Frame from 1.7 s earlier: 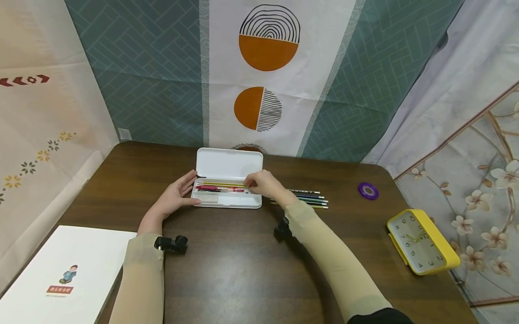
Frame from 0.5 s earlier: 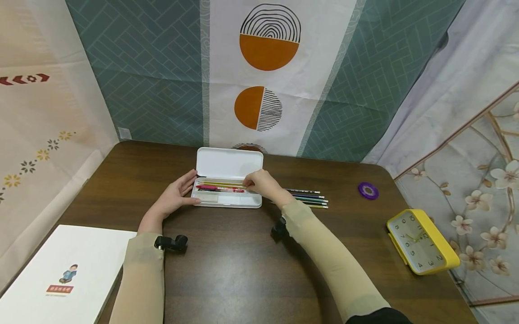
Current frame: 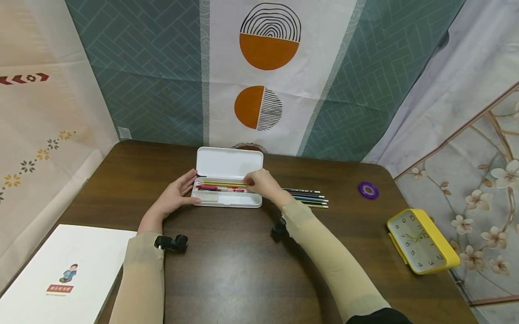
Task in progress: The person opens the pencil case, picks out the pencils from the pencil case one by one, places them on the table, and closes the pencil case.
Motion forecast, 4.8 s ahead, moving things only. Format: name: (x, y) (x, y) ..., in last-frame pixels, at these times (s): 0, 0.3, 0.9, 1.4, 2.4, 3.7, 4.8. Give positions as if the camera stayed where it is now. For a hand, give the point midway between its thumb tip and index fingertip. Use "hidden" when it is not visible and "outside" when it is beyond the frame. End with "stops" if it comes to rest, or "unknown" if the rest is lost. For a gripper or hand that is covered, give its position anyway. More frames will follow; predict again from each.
yellow pencil: (227, 184) (227, 183) (238, 180) (255, 179) (295, 193) (299, 208) (301, 208)
right hand: (242, 186) (244, 183) (256, 178) (274, 177) (309, 193) (314, 208) (315, 209)

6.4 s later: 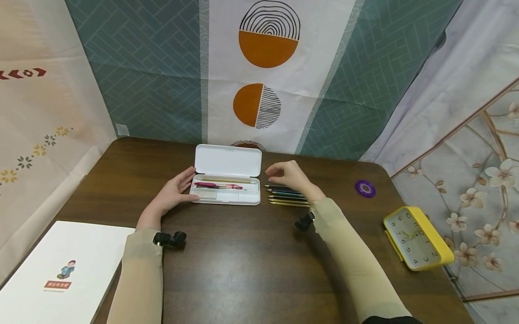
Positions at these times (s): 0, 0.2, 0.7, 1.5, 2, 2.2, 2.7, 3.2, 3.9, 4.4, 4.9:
right hand: (265, 177) (258, 176) (246, 178) (243, 182) stops

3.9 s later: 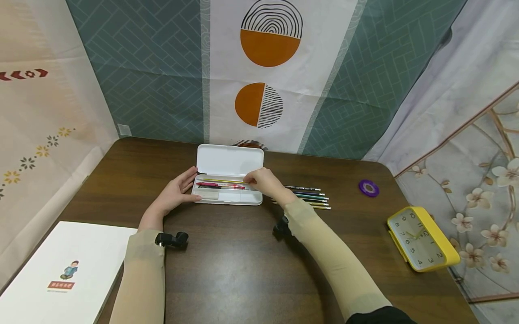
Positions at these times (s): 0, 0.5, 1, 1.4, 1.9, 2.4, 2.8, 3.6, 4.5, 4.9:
yellow pencil: (229, 182) (228, 183) (228, 183) (229, 183) (235, 174) (259, 168) (283, 176) (298, 196) (301, 209) (301, 210)
right hand: (244, 184) (243, 184) (243, 184) (244, 183) (253, 171) (280, 167) (302, 175) (316, 197) (319, 209) (319, 211)

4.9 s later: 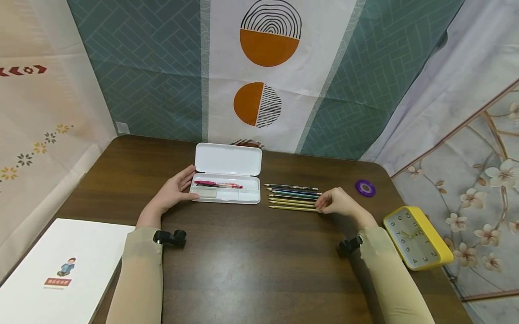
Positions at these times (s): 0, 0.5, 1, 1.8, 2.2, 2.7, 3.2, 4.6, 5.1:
right hand: (316, 210) (317, 212) (316, 208) (303, 184) (290, 169) (271, 158) (260, 155) (256, 158) (257, 163)

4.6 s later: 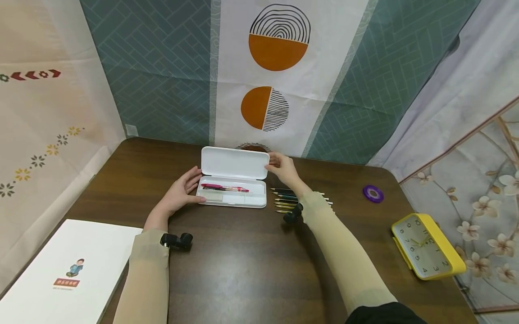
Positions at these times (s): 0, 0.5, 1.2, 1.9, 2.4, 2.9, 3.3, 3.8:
white pencil case: (234, 180) (233, 182) (232, 188) stops
left hand: (198, 183) (197, 180) (195, 172) (198, 178) (199, 182) stops
right hand: (263, 161) (263, 166) (261, 184) (260, 191) stops

